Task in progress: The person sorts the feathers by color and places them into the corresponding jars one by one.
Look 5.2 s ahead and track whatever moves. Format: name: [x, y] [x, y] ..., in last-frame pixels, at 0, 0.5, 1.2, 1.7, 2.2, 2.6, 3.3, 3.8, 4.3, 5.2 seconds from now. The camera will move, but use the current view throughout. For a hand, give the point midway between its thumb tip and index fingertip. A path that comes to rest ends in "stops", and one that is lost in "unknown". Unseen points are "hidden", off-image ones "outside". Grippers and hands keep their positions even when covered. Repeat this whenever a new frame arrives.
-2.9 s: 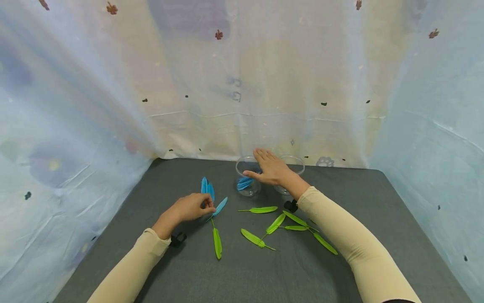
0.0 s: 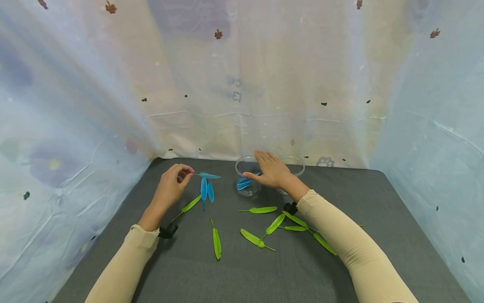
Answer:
light blue feather: [208, 176] [213, 162] [227, 158] [240, 162] [245, 164] [249, 165] [252, 175] hidden hidden hidden
left hand: [189, 175] [195, 159] [211, 154] [225, 157] [232, 159] [236, 160] [231, 162] [212, 171] [205, 194] [201, 209]

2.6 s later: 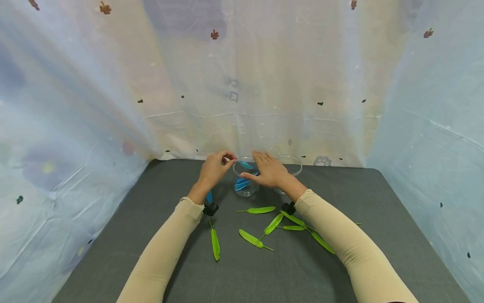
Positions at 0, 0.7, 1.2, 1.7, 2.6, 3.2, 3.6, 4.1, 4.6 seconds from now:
light blue feather: [247, 166] [250, 175] hidden hidden hidden hidden hidden hidden hidden
blue feather: [202, 192] [202, 192] [202, 192] [202, 192] [201, 187] [193, 188] [188, 188] [193, 181] [198, 173]
left hand: [233, 160] [229, 163] [209, 172] [203, 195] [199, 210] [202, 211] [205, 204] [207, 192] [204, 172]

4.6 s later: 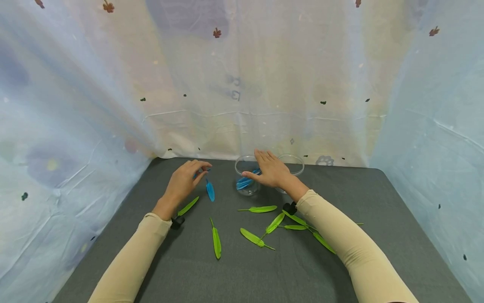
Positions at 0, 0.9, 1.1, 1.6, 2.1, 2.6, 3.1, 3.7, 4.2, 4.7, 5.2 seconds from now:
blue feather: [200, 172] [205, 172] [206, 167] [219, 156] [232, 157] [238, 162] [242, 167] [244, 172] [247, 185] stops
left hand: [206, 171] [201, 156] [197, 149] [202, 144] [212, 144] [222, 148] [229, 152] [235, 155] [239, 161] [228, 159] [213, 165]

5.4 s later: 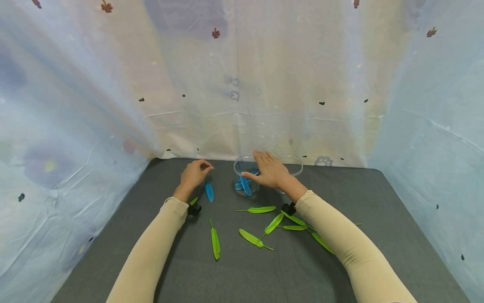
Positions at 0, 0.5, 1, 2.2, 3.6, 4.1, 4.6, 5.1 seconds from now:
blue feather: [209, 192] [209, 192] [209, 193] [204, 193] [219, 166] [227, 154] [234, 161] [239, 166]
left hand: [209, 169] [203, 177] [207, 180] [213, 175] [207, 150] [211, 143] [219, 148] [226, 153]

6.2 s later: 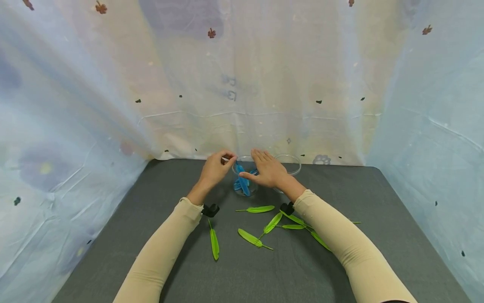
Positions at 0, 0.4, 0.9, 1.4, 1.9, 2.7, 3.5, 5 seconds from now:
blue feather: [240, 171] [242, 173] [246, 186] stops
green feather: [214, 243] [214, 243] [214, 243] [214, 243] [214, 243] [214, 243] [214, 243] [223, 233]
left hand: [233, 158] [236, 160] [235, 161] [226, 162] [213, 169] [207, 196] [205, 218] [205, 219]

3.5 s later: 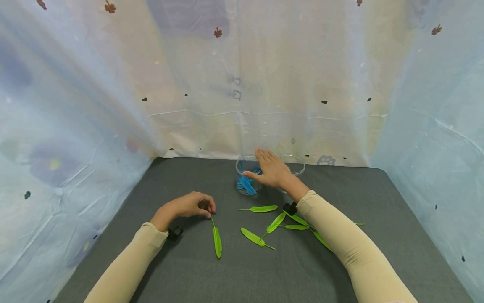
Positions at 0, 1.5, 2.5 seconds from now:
green feather: [218, 242] [227, 231] [229, 219]

